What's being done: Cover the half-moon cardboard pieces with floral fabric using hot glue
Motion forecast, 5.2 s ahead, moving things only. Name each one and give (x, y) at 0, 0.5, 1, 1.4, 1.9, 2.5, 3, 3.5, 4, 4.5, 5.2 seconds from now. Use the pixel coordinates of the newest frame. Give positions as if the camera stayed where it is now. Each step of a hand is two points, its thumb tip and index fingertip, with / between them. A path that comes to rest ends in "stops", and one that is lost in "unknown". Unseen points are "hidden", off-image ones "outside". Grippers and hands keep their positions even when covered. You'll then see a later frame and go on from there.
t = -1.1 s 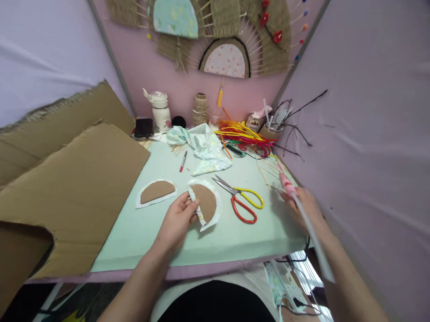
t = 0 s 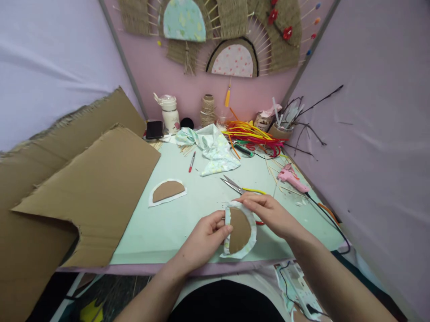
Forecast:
half-moon cardboard with floral fabric: (239, 230) (236, 235) (239, 237) (239, 236) (237, 233) (237, 227) (236, 221) (235, 220) (233, 217) (232, 216) (225, 210)
left hand: (236, 226)/(239, 225) (233, 226)/(232, 229) (232, 233)/(229, 240) (232, 232)/(231, 238) (231, 228)/(229, 234) (234, 220)/(237, 214) (231, 213)/(232, 205) (227, 213)/(229, 203) (227, 208)/(228, 199) (226, 212)/(227, 203) (221, 205)/(220, 198)
right hand: (241, 200)/(231, 206) (242, 218)/(229, 214) (230, 211)/(235, 221) (240, 212)/(231, 212) (235, 213)/(234, 217) (239, 204)/(241, 213) (244, 194)/(235, 202) (238, 202)/(236, 207) (247, 194)/(238, 202) (240, 205)/(238, 209) (238, 205)/(234, 208)

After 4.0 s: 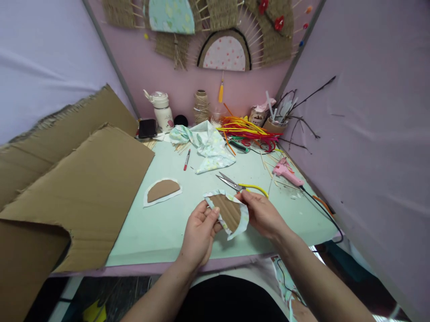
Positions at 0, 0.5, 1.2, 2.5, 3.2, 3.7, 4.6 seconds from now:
half-moon cardboard with floral fabric: (228, 213) (226, 213) (220, 207) (224, 204) (220, 201) (220, 202) (225, 205)
left hand: (221, 205)/(222, 196) (221, 208)/(221, 199) (215, 202)/(215, 195) (223, 205)/(224, 200) (220, 204)/(223, 202) (222, 206)/(224, 204) (227, 209)/(228, 204)
right hand: (242, 190)/(233, 198) (235, 201)/(232, 205) (233, 201)/(229, 204) (238, 198)/(233, 200) (246, 196)/(236, 204) (239, 202)/(239, 216) (243, 195)/(239, 211)

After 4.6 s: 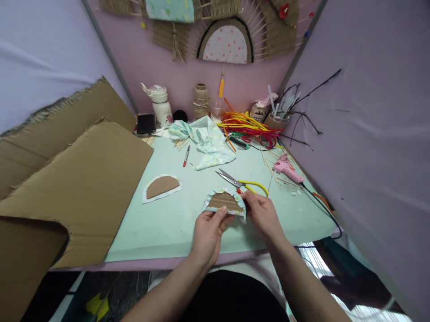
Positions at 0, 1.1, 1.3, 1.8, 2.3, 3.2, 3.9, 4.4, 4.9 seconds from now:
half-moon cardboard with floral fabric: (224, 202) (235, 216) (235, 216) (234, 221) (238, 227) (233, 220) (206, 181) (193, 162) (186, 163)
left hand: (226, 206)/(228, 202) (239, 221)/(241, 219) (238, 222)/(242, 220) (232, 219)/(235, 225) (233, 222)/(231, 231) (228, 213)/(225, 222) (203, 177)/(204, 181) (196, 163)/(194, 163) (187, 164)/(186, 164)
right hand: (242, 192)/(238, 208) (235, 204)/(233, 210) (236, 205)/(229, 204) (233, 207)/(228, 213) (231, 207)/(228, 212) (233, 198)/(239, 211) (217, 166)/(218, 184) (206, 149)/(206, 167) (203, 153)/(202, 170)

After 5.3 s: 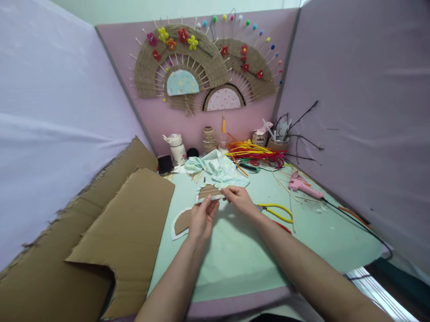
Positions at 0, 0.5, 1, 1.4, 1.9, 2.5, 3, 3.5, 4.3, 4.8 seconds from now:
half-moon cardboard with floral fabric: (210, 194) (214, 211) (212, 208) (211, 210) (214, 217) (214, 219) (216, 219) (218, 216) (228, 214) (232, 215)
scissors with red and yellow handles: (264, 211) (264, 215) (259, 214) (252, 202) (254, 209) (256, 212) (261, 210) (267, 204) (250, 223) (250, 223)
left hand: (210, 194)/(209, 193) (220, 203)/(217, 197) (214, 202)/(212, 190) (213, 204)/(213, 191) (217, 209)/(220, 195) (220, 213)/(222, 198) (222, 214)/(222, 198) (222, 213)/(221, 197) (232, 217)/(233, 204) (234, 220)/(238, 209)
right hand: (222, 187)/(226, 198) (243, 201)/(245, 206) (262, 216)/(266, 214) (256, 213)/(258, 201) (259, 219)/(260, 208) (262, 223)/(265, 215) (267, 217)/(274, 216) (270, 210)/(275, 209) (241, 220)/(241, 211) (234, 218)/(241, 223)

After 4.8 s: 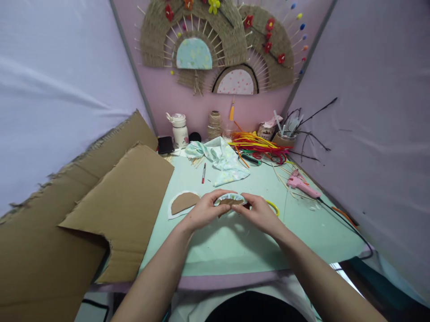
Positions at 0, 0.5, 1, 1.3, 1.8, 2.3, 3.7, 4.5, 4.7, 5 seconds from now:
half-moon cardboard with floral fabric: (230, 201) (221, 197) (221, 188) (215, 194) (217, 192) (217, 190) (227, 193) stops
pink hot glue gun: (302, 185) (302, 185) (302, 185) (301, 182) (304, 179) hidden (249, 206) stops
left hand: (234, 206)/(238, 196) (225, 197)/(224, 185) (221, 192)/(223, 182) (219, 190)/(213, 178) (215, 189)/(221, 181) (205, 179)/(220, 177) (229, 197)/(225, 181) (231, 199)/(228, 182) stops
right hand: (233, 204)/(238, 210) (239, 204)/(240, 201) (272, 192)/(272, 193) (301, 184)/(305, 184) (300, 182)/(303, 182) unknown

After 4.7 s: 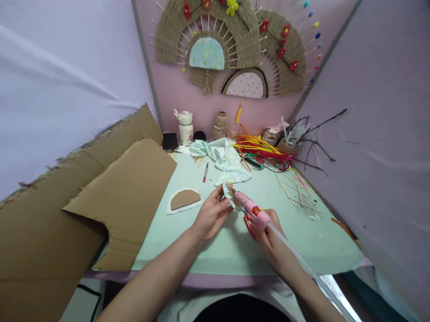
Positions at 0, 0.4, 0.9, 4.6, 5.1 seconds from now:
left hand: (232, 199)/(231, 183) (232, 200)/(231, 183) (233, 200)/(231, 184) (307, 285)/(303, 267) (288, 262)/(293, 250)

